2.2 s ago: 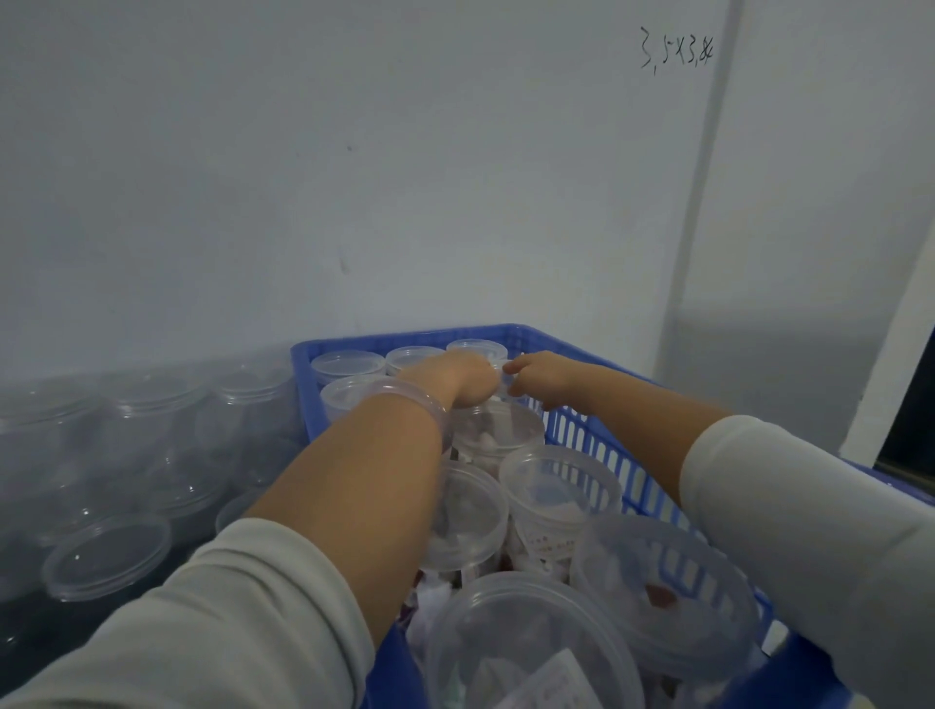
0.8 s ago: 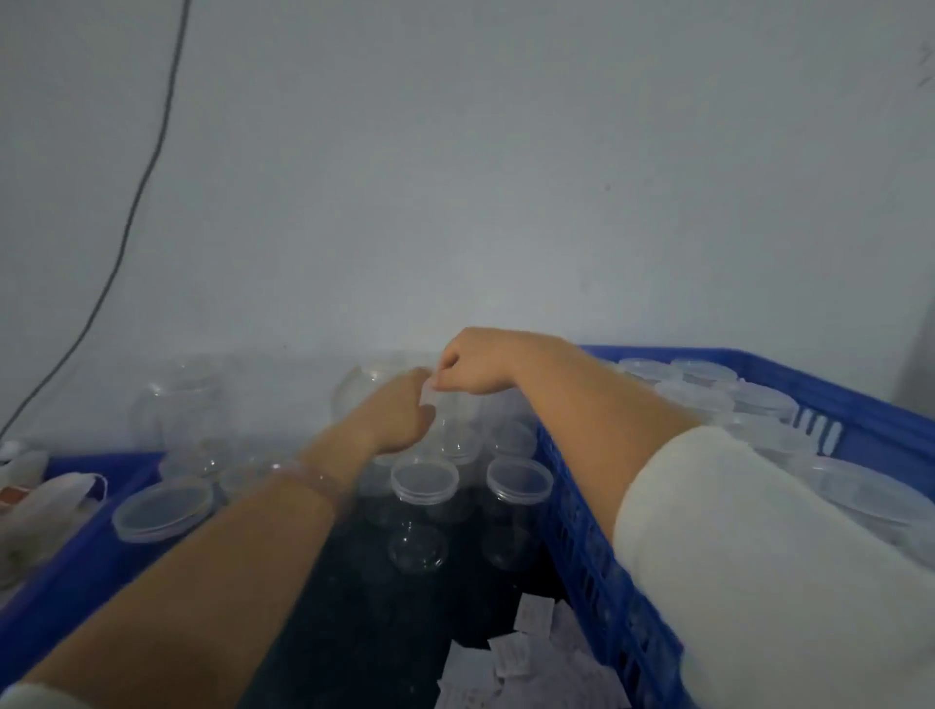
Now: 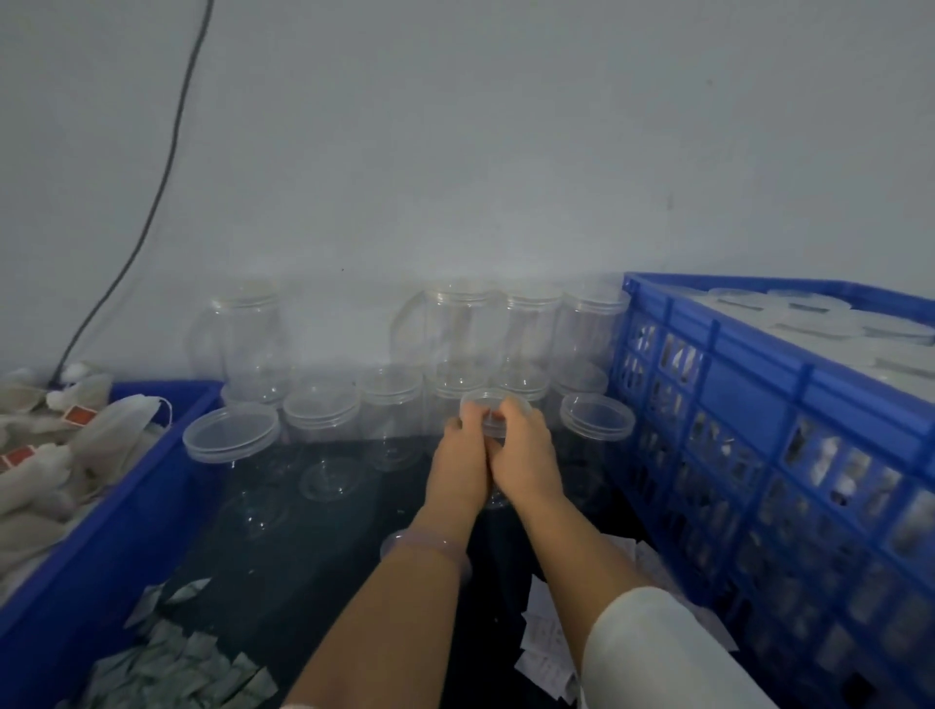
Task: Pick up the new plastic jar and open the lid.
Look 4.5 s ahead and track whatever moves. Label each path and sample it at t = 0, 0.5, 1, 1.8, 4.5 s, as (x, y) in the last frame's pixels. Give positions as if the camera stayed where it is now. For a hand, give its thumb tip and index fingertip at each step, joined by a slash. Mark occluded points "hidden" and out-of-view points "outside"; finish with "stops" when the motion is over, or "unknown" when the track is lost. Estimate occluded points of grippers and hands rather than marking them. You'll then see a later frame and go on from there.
clear plastic jar: (492, 450) (440, 557) outside outside outside
clear round jar lid: (492, 405) (439, 479) outside outside outside
left hand: (500, 412)/(501, 431) (440, 525)/(432, 488) outside/(344, 620) outside/(389, 678) outside
right hand: (486, 424)/(490, 420) (435, 503)/(441, 495) outside/(412, 635) outside/(440, 645) outside

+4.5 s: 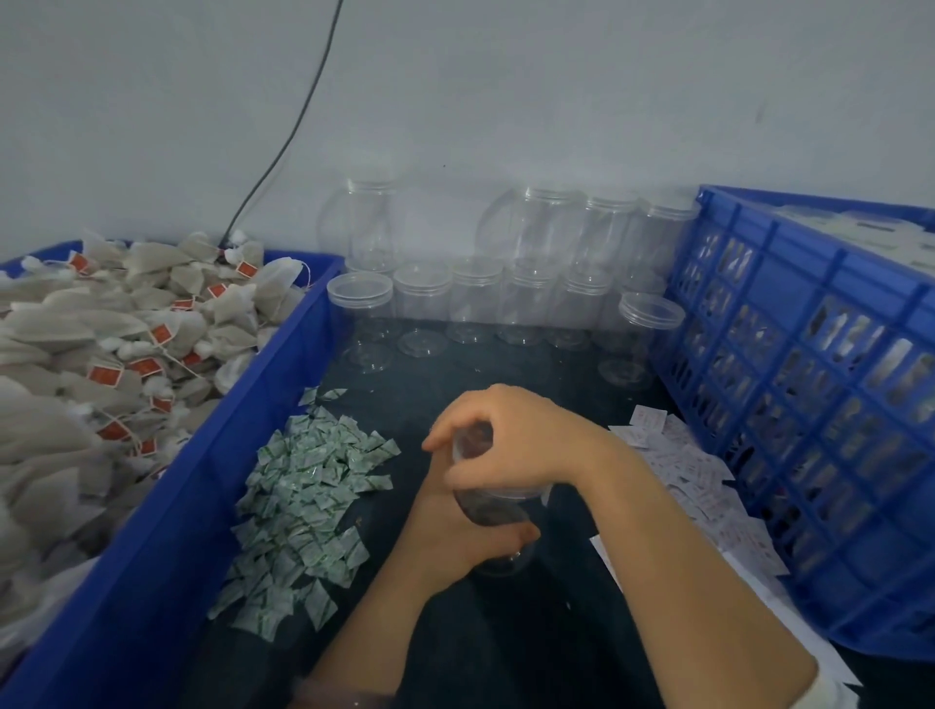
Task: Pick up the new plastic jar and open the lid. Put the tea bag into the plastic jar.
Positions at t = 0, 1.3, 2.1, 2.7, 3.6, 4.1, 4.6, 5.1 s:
clear plastic jar: (498, 507) (498, 512) (497, 506) (495, 495) (483, 499) (443, 516) (314, 308) (331, 383)
clear round jar lid: (500, 450) (501, 455) (498, 449) (516, 400) (484, 460) stops
left hand: (538, 546)/(495, 456) (541, 550)/(505, 445) (536, 543)/(497, 445) (528, 533)/(492, 442) (416, 423)/(486, 437) (366, 447)/(440, 447) (129, 175)/(270, 225) (260, 291)/(318, 306)
right hand: (431, 471)/(415, 446) (452, 478)/(437, 430) (444, 488)/(438, 415) (477, 429)/(456, 373) (560, 413)/(484, 414) (512, 424)/(451, 451) (432, 224)/(276, 227) (407, 304)/(308, 338)

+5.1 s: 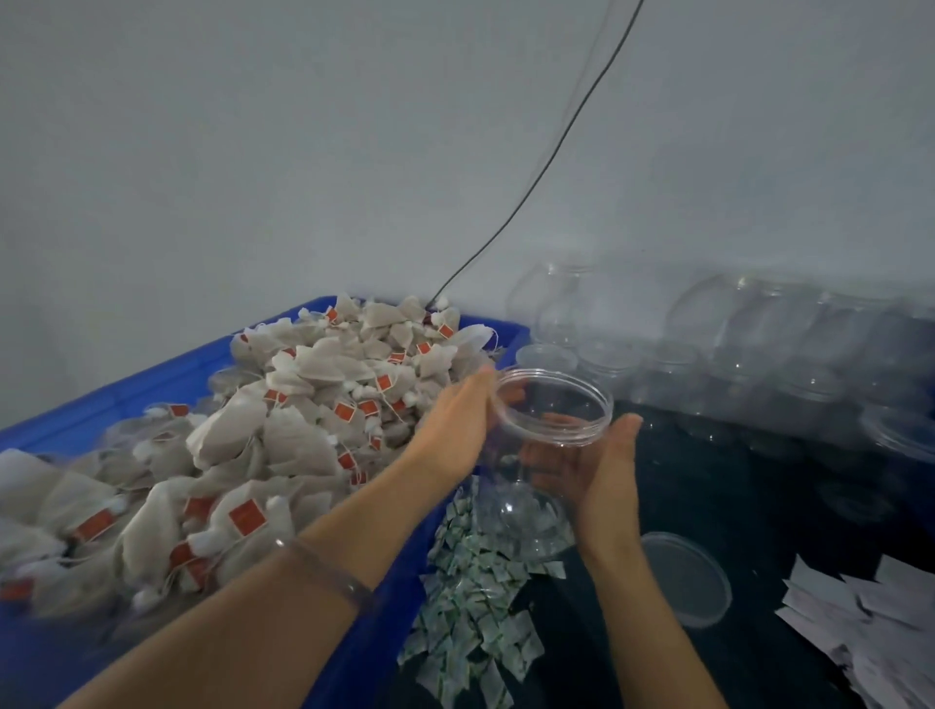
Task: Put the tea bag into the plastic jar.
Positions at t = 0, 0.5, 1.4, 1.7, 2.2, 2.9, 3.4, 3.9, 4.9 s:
clear plastic jar: (541, 465) (588, 571) (573, 598) (581, 592) (574, 587) (572, 587) stops
white tea bag with red tag: hidden hidden (589, 458) (568, 584) (570, 577) (568, 578) (566, 576) (566, 577) (563, 587)
white tea bag with red tag: hidden hidden hidden hidden hidden hidden (423, 395) (409, 449) (566, 501)
left hand: (487, 367)/(535, 388) (435, 433)/(448, 409) (577, 413)/(585, 414) (599, 526)/(600, 511) (399, 425)/(399, 388) (400, 387)/(391, 373) (418, 342)/(423, 329) (409, 426)/(426, 393) (564, 460)/(568, 457)
right hand: (634, 403)/(523, 416) (662, 521)/(569, 525) (640, 539)/(557, 534) (639, 537)/(553, 533) (636, 538)/(554, 530) (634, 536)/(556, 531) (635, 531)/(555, 536) (630, 532)/(555, 528) (628, 532)/(547, 528)

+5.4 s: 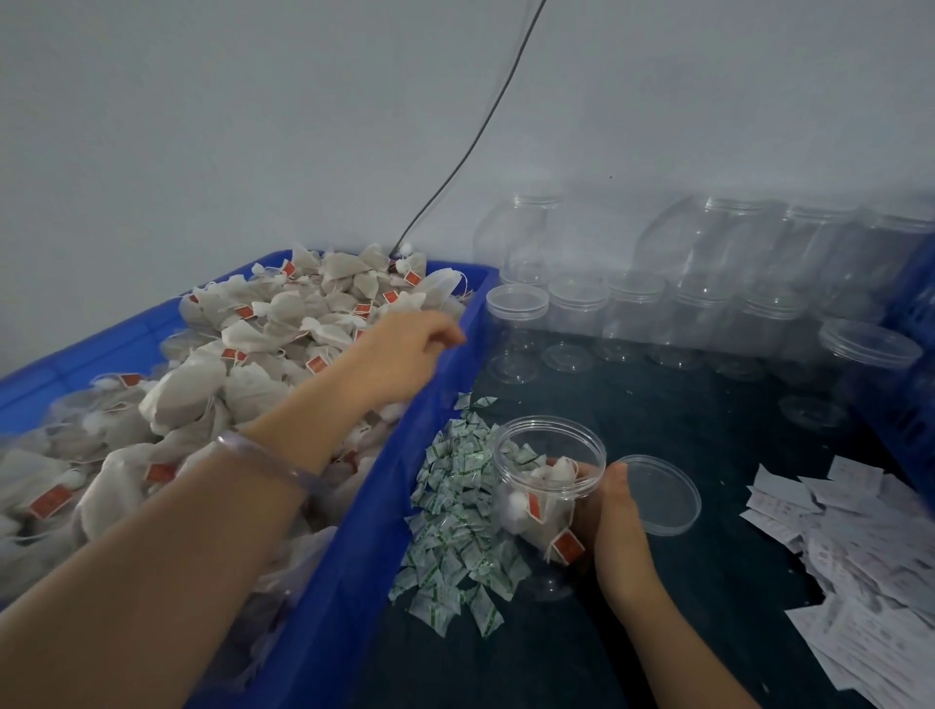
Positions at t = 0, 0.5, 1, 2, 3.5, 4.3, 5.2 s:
white tea bag with red tag: (552, 523) (554, 524) (553, 525) (556, 558) stops
white tea bag with red tag: (526, 503) (528, 504) (526, 503) (521, 545) stops
white tea bag with red tag: hidden hidden (385, 394) (556, 523) (552, 499) (554, 493) (558, 509)
white tea bag with red tag: hidden hidden hidden hidden hidden (345, 362) (528, 478)
left hand: (439, 342)/(469, 333) (386, 409)/(397, 391) (396, 380)/(388, 380) (567, 506)/(561, 504) (332, 373)/(347, 349) (337, 376)/(342, 355) (529, 439)/(556, 458)

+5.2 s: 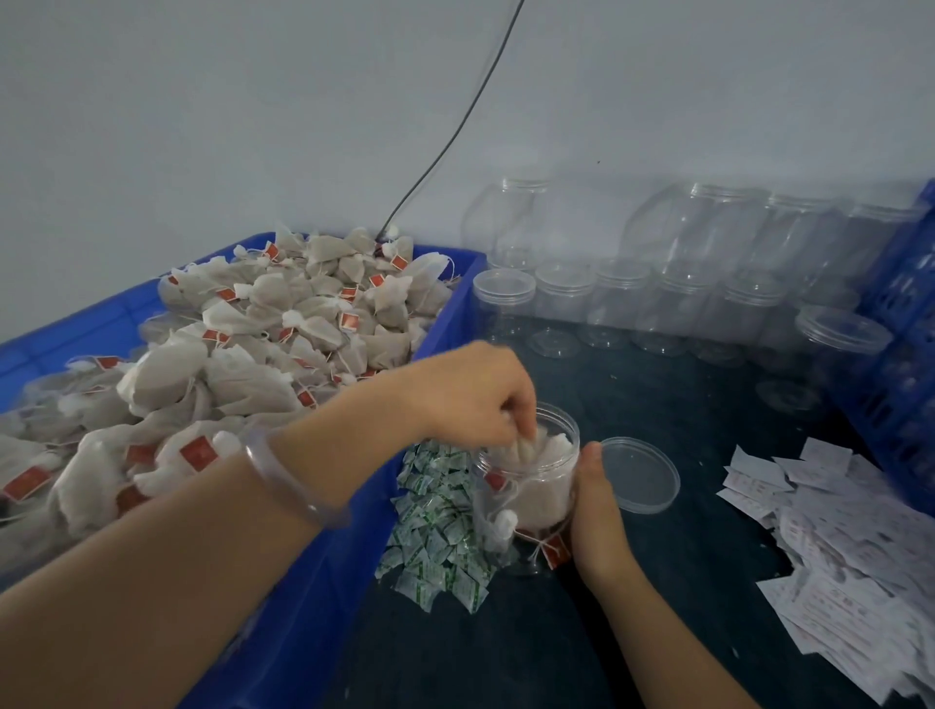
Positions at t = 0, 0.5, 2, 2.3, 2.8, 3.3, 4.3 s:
clear plastic jar: (526, 491) (518, 491) (518, 490) (517, 490) (517, 491) (525, 498) (620, 516)
white tea bag with red tag: (542, 488) (535, 499) (536, 500) (536, 500) (534, 506) hidden hidden
white tea bag with red tag: (513, 458) (508, 467) (509, 466) (509, 466) (504, 481) hidden hidden
white tea bag with red tag: hidden hidden (332, 358) (389, 325) (516, 425) (530, 491) (621, 500)
left hand: (514, 420)/(540, 438) (419, 315)/(431, 314) (341, 343)/(358, 341) (399, 282)/(412, 313) (551, 422)/(559, 399) (537, 464)/(536, 487) (530, 439)/(529, 435)
right hand: (581, 439)/(506, 456) (580, 432)/(508, 452) (577, 439)/(505, 448) (578, 429)/(504, 449) (574, 438)/(505, 453) (580, 433)/(509, 448) (693, 461)/(608, 470)

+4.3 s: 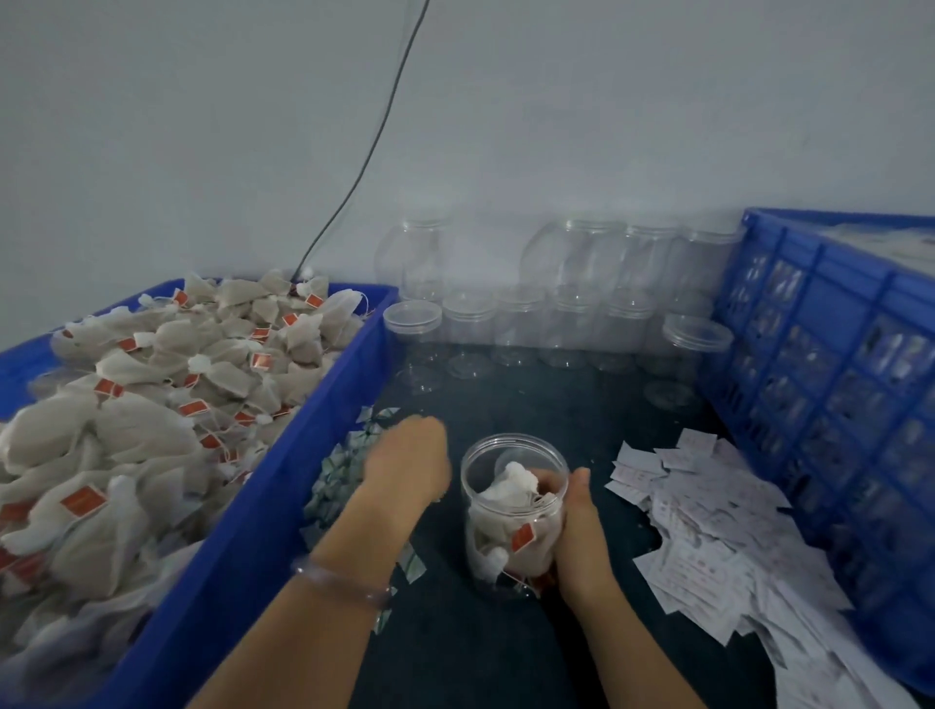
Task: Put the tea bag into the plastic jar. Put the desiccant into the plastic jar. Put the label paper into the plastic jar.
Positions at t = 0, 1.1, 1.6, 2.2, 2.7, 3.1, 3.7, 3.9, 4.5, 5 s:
white paper label: hidden hidden hidden (706, 510) (700, 486) (532, 445) (505, 474) (502, 474) (495, 473) (494, 473)
left hand: (433, 456)/(435, 453) (472, 455)/(487, 427) (461, 462)/(513, 452) (461, 458)/(511, 457) (457, 457)/(519, 470) (461, 458)/(521, 468) (464, 453)/(527, 468) (464, 454)/(528, 471) (463, 451)/(525, 470) (461, 454)/(520, 461)
right hand: (569, 458)/(501, 475) (564, 462)/(503, 478) (594, 490)/(606, 460) (696, 514)/(689, 525) (715, 491)/(712, 470) (544, 427)/(535, 408) (543, 452)/(524, 490) (537, 449)/(517, 499) (549, 418)/(507, 459) (530, 493)/(527, 468)

